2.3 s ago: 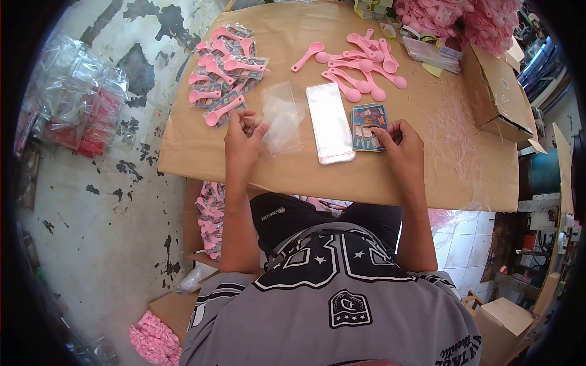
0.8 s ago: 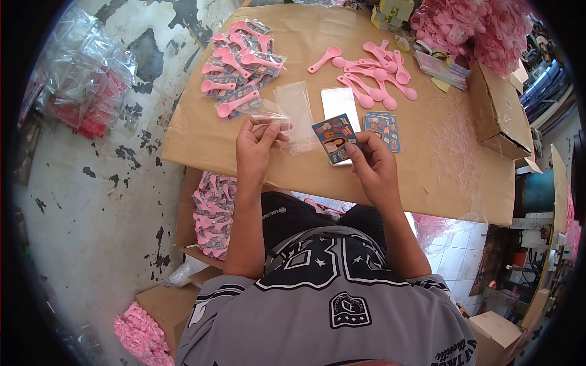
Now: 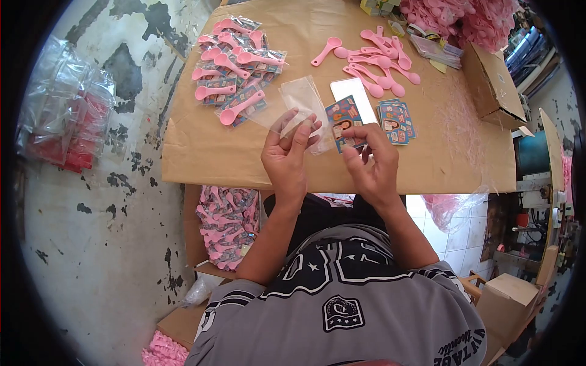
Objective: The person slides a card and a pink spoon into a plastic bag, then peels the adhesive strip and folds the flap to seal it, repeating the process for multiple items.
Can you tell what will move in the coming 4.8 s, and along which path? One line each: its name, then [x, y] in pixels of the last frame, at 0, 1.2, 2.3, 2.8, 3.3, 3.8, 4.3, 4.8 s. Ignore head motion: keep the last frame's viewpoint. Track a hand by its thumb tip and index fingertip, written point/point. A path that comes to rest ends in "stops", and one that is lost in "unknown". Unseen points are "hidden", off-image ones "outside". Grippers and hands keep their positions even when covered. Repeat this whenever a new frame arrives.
blue illustrated card: [346, 123] [375, 152] [357, 150] [349, 162] [323, 163] [303, 174] [293, 178] [275, 166]
clear plastic bag: [284, 121] [346, 147] [363, 151] [358, 165] [327, 166] [311, 175] [301, 178] [285, 164]
pink plastic spoon: [327, 50] [327, 50] [327, 50] [327, 50] [327, 50] [320, 56] [316, 55] [351, 164]
left hand: [304, 127]/[296, 111] [353, 140]/[350, 127] [371, 156]/[365, 138] [352, 150]/[336, 117] [308, 144]/[314, 128] [283, 158]/[291, 142] [270, 165]/[278, 147] [243, 167]/[250, 140]
right hand: [344, 144]/[349, 136] [391, 162]/[384, 151] [379, 154]/[385, 145] [368, 169]/[377, 171] [369, 182]/[365, 178] [326, 57]/[328, 53] [322, 66]/[324, 58] [365, 176]/[356, 168]

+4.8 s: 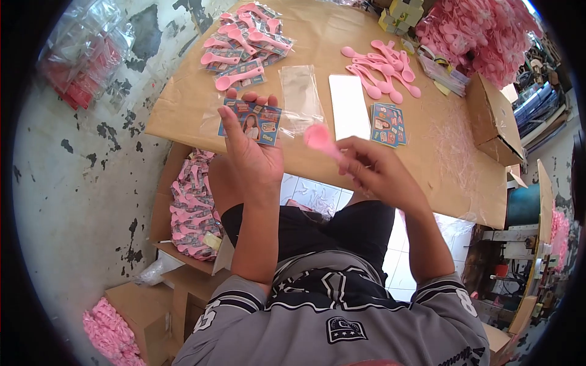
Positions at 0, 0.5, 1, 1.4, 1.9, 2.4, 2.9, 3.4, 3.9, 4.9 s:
blue illustrated card: [251, 123] [272, 121] [278, 118] [286, 115] [282, 119] [309, 130] [305, 133] [326, 145] [335, 157] [346, 170]
clear plastic bag: [262, 123] [280, 124] [289, 124] [297, 124] [291, 124] [319, 137] [314, 139] [334, 156] [338, 145] [348, 165]
pink plastic spoon: [331, 149] [340, 140] [328, 139] [320, 138] [332, 141] [308, 122] [299, 122] [326, 131] [332, 182] [334, 183]
left hand: [218, 111]/[235, 91] [253, 102]/[269, 87] [266, 99]/[280, 84] [276, 104]/[285, 89] [278, 102]/[279, 87] [301, 106]/[316, 94] [297, 105]/[312, 98] [317, 112]/[339, 107] [342, 138]/[343, 120] [358, 156]/[353, 124]
right hand: [343, 157]/[335, 149] [371, 154]/[369, 148] [368, 152]/[364, 148] [358, 151]/[356, 146] [367, 150]/[368, 148] [345, 148]/[354, 133] [361, 161]/[360, 147] [344, 160]/[338, 140] [353, 142]/[363, 110] [415, 110]/[420, 104]

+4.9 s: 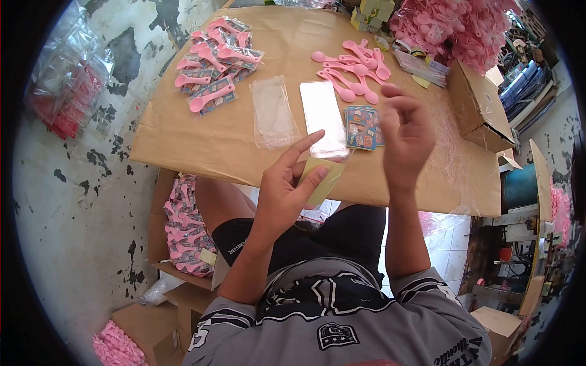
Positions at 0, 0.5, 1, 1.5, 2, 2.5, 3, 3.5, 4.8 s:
blue illustrated card: [321, 180] [309, 170] [316, 169] [316, 176] [317, 151] [320, 163] [204, 96] stops
clear plastic bag: [323, 175] [310, 164] [316, 164] [316, 176] [317, 151] [320, 163] [202, 94] stops
pink plastic spoon: [311, 195] [312, 195] [321, 194] [323, 203] [327, 191] [331, 179] [199, 90] stops
blue illustrated card: [362, 127] [362, 127] [362, 127] [362, 127] [362, 127] [362, 127] [363, 127] [381, 119] [282, 134]
clear plastic bag: hidden hidden hidden hidden hidden [278, 111] [278, 111] [261, 110] [230, 130]
left hand: [326, 167]/[320, 134] [302, 154]/[305, 138] [300, 152]/[303, 138] [291, 163]/[292, 155] [280, 161]/[285, 142] [318, 173]/[319, 145] [245, 118]/[232, 113] [250, 116]/[239, 122] [231, 134]/[217, 118]
right hand: [384, 111]/[388, 105] [334, 149]/[331, 141] [338, 147]/[334, 142] [340, 157]/[333, 154] [340, 145]/[343, 127] [361, 148]/[359, 137] [372, 133]/[388, 134] [375, 124]/[380, 129] [294, 141]/[301, 139]

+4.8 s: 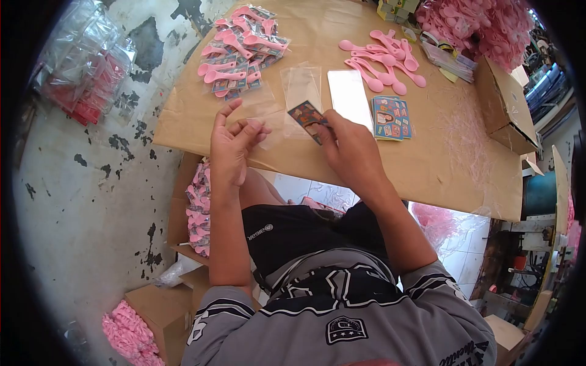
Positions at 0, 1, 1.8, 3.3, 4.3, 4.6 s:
blue illustrated card: [309, 121] [335, 143] [319, 122] [266, 142] [271, 111] [297, 116]
clear plastic bag: [256, 114] [300, 125] [312, 114] [271, 146] [278, 112] [311, 120]
pink plastic spoon: [376, 70] [376, 70] [376, 70] [376, 70] [377, 122] [337, 128]
left hand: [257, 119]/[243, 103] [307, 123]/[282, 104] [306, 133]/[278, 108] [242, 119]/[257, 110] [234, 98]/[250, 80] [268, 106]/[284, 84]
right hand: [322, 128]/[329, 127] [344, 148]/[343, 148] [343, 129]/[338, 129] [377, 79]/[374, 73] [396, 113]/[397, 109] [373, 134]/[370, 128]

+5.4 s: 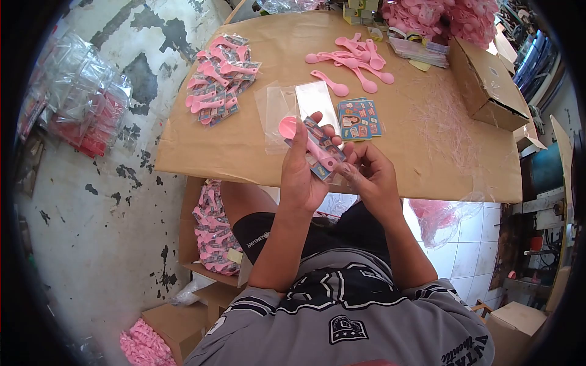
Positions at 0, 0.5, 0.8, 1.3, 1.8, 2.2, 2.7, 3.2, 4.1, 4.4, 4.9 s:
blue illustrated card: [314, 149] [312, 144] [297, 148] [296, 156] [323, 143] [314, 154] [320, 173] [315, 167] [318, 159] [322, 167] [304, 168]
clear plastic bag: [319, 154] [317, 151] [306, 154] [304, 171] [324, 140] [312, 140] [320, 164] [315, 160] [318, 154] [322, 168] [304, 168]
pink plastic spoon: [308, 145] [306, 138] [290, 143] [288, 149] hidden hidden hidden [308, 188] [320, 184] [324, 194] hidden
left hand: [292, 125]/[316, 116] [298, 124]/[317, 113] [283, 124]/[299, 112] [278, 129]/[305, 118] [277, 122]/[295, 106] [309, 136]/[310, 118] [322, 157]/[312, 123] [312, 149]/[313, 132] [300, 146]/[303, 136] [294, 156]/[298, 150] [298, 169]/[296, 144]
right hand: [340, 167]/[348, 163] [326, 165]/[343, 137] [346, 164]/[341, 150] [315, 169]/[296, 161] [328, 144]/[327, 115] [328, 134]/[338, 105] [325, 126]/[322, 113] [392, 94]/[394, 90] [332, 138]/[328, 134] [340, 147]/[332, 148] [318, 156]/[316, 142]

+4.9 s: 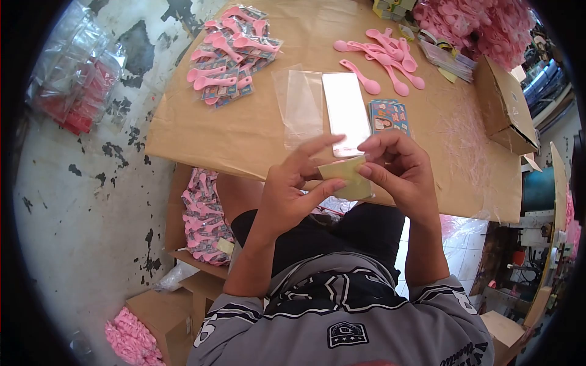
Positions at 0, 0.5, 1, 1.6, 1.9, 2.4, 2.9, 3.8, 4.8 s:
blue illustrated card: [346, 178] [263, 130] [214, 104] [219, 101] [211, 103] stops
clear plastic bag: [346, 178] [262, 130] [213, 104] [218, 101] [209, 103] stops
pink plastic spoon: hidden hidden hidden [220, 103] [207, 103] stops
blue illustrated card: [389, 118] [389, 118] [389, 118] [389, 118] [389, 118] [394, 122] [421, 112] [339, 146] [309, 150]
clear plastic bag: hidden [304, 110] [304, 110] [304, 110] [304, 110] [297, 104] [268, 94] [300, 115] [312, 149]
left hand: [341, 181]/[342, 150] [236, 105]/[234, 78] [238, 107]/[237, 77] [232, 103]/[228, 73] [260, 104]/[252, 115] [293, 105]/[276, 112] [265, 93]/[265, 86] [306, 116]/[299, 105] [286, 120]/[276, 81]
right hand: [366, 168]/[364, 150] [429, 137]/[431, 128] [429, 166]/[431, 160] [488, 127]/[489, 118] [441, 152]/[445, 143] [388, 129]/[406, 132] [418, 121]/[417, 116] [351, 152]/[349, 145] [328, 156]/[327, 156]

